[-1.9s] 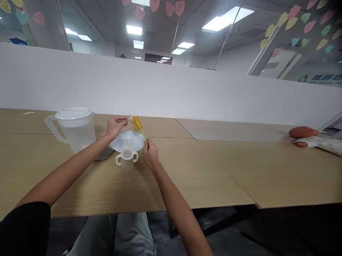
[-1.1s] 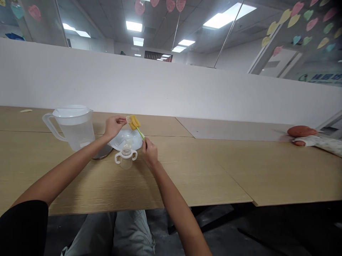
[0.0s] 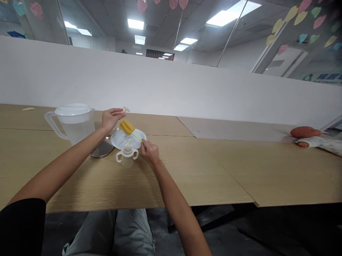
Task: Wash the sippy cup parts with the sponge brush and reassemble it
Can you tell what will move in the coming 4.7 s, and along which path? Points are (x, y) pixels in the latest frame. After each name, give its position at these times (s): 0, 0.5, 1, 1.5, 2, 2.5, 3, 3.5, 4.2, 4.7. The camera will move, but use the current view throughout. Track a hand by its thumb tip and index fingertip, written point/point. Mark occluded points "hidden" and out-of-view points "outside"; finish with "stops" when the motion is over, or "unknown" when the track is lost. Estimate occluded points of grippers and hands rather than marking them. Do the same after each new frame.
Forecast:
yellow sponge brush with green handle: (130, 131) (138, 126) (137, 126) (140, 128) (141, 127) (134, 131) (141, 128) stops
sippy cup straw with white weight: (125, 112) (110, 123) (107, 138) (96, 148) stops
clear dome cap: hidden hidden hidden (129, 135) (128, 122) (127, 125) (107, 135) hidden hidden hidden
clear silicone spout: hidden hidden hidden hidden hidden hidden hidden (122, 131) (129, 129) (129, 125)
left hand: (127, 115)/(123, 111) (115, 121)/(112, 120) (109, 140)/(107, 140) (132, 136)/(129, 137) (129, 119)/(128, 121) (132, 127)/(133, 120) (108, 136)/(108, 128) (121, 132)/(121, 132) (130, 131)/(127, 131) (128, 123)/(126, 128)
right hand: (142, 143)/(141, 141) (146, 140)/(144, 138) (146, 141)/(145, 139) (148, 141)/(146, 140) (149, 140)/(147, 141) (146, 140)/(144, 143) (152, 138)/(150, 142) (151, 139)/(150, 143) (152, 138)/(150, 143) (149, 139)/(146, 146)

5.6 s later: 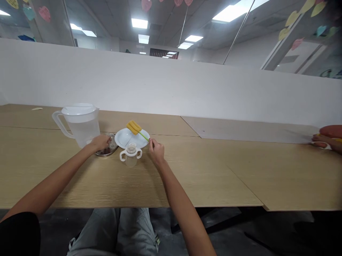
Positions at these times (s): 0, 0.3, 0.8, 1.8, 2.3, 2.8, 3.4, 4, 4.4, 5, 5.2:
yellow sponge brush with green handle: (137, 131) (137, 131) (137, 131) (143, 128) (141, 129) (148, 126) (146, 129) (144, 129) (144, 124) (130, 134) (133, 139)
clear sippy cup with white handles: (131, 156) (131, 156) (131, 156) (131, 156) (131, 156) (131, 156) (131, 156) (130, 155) (123, 145) (114, 126) (125, 134)
white screw ring: (133, 144) (133, 144) (133, 144) (135, 143) (135, 121) (115, 122) (108, 147) stops
left hand: (107, 145)/(110, 144) (107, 148)/(109, 146) (105, 145)/(112, 144) (136, 146)/(135, 143) (135, 118)/(135, 122) (119, 127)/(116, 116) (110, 148)/(109, 135) (135, 161)/(131, 147) (129, 150)/(122, 135) (119, 132)/(124, 125) (126, 137)/(133, 131)
right hand: (150, 140)/(149, 145) (150, 140)/(149, 145) (149, 140)/(149, 145) (154, 138)/(151, 143) (151, 139)/(148, 145) (157, 137)/(153, 142) (157, 138)/(154, 143) (155, 138)/(153, 143) (156, 137)/(151, 142) (141, 141)/(143, 147) (139, 142)/(142, 147)

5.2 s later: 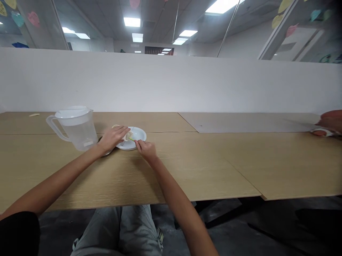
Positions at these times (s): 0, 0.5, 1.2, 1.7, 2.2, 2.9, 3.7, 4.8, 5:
yellow sponge brush with green handle: (130, 139) (132, 134) (143, 130) (141, 136) (149, 133) stops
clear sippy cup with white handles: (121, 134) (123, 132) (120, 123) (125, 152) (128, 158) stops
left hand: (122, 137)/(129, 131) (124, 133)/(132, 129) (123, 127)/(126, 122) (129, 155)/(125, 140) (132, 163)/(127, 144) (113, 147)/(113, 138) (110, 149)/(112, 144) (109, 148)/(107, 150) (109, 148)/(107, 151)
right hand: (136, 141)/(139, 146) (140, 139)/(144, 144) (152, 137)/(153, 141) (149, 138)/(149, 139) (160, 138)/(159, 137) (154, 145)/(153, 145) stops

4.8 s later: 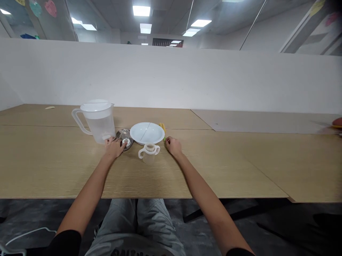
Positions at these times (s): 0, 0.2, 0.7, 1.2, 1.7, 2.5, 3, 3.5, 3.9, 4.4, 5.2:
yellow sponge brush with green handle: (164, 132) (164, 131) (164, 131) (164, 132) (164, 132) (164, 131) (162, 143) stops
sippy cup straw with white weight: hidden hidden hidden hidden hidden hidden hidden hidden (119, 136) (134, 134) (139, 136)
thin wire straw brush: (146, 132) (146, 132) (146, 132) (146, 132) (146, 132) (146, 132) (146, 132) (149, 125) (151, 120) (157, 103) (148, 109)
left hand: (126, 142)/(123, 144) (126, 142)/(123, 145) (124, 140)/(123, 142) (119, 138)/(122, 136) (119, 138)/(121, 132) (122, 134)/(121, 133) (127, 138)/(126, 142) (122, 137)/(123, 141) (120, 132)/(123, 128) (133, 128)/(135, 126) (141, 136)/(144, 134)
right hand: (167, 141)/(166, 141) (167, 141)/(166, 141) (166, 141)/(166, 141) (168, 141)/(168, 142) (168, 141)/(167, 142) (168, 141)/(167, 142) (156, 124)/(154, 124) unknown

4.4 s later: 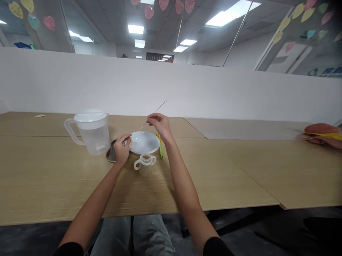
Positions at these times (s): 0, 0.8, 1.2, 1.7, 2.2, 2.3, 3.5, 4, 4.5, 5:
sippy cup straw with white weight: (130, 144) (135, 146) stops
thin wire straw brush: (153, 114) (145, 120) (137, 127) (135, 128) (135, 131) (135, 132) (135, 138) (135, 140) stops
left hand: (128, 138)/(131, 136) (136, 146)/(139, 144) (136, 147)/(138, 147) (136, 147)/(138, 149) (136, 147)/(138, 149) (136, 147)/(138, 149) (136, 147)/(138, 149) (136, 147)/(137, 150) (136, 146)/(139, 147) (136, 147)/(139, 148)
right hand: (147, 118)/(148, 118) (142, 125)/(141, 124) (137, 131)/(135, 131) (136, 133)/(133, 134) (136, 135)/(133, 135) (137, 135)/(133, 136) (138, 142)/(137, 143) (137, 142)/(136, 143) (137, 133)/(133, 135) (135, 135)/(133, 138)

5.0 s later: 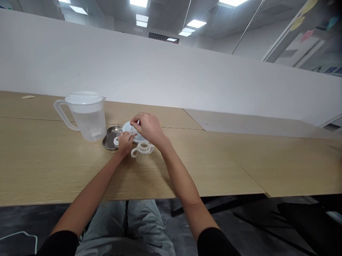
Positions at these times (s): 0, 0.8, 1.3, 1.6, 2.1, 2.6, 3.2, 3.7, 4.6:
right hand: (133, 122)/(131, 125) (133, 125)/(134, 130) (132, 128)/(133, 133) (136, 130)/(135, 133) (134, 125)/(134, 127) (134, 120)/(134, 123) (136, 118)/(134, 121) (139, 115)/(137, 118) (163, 112)/(162, 115)

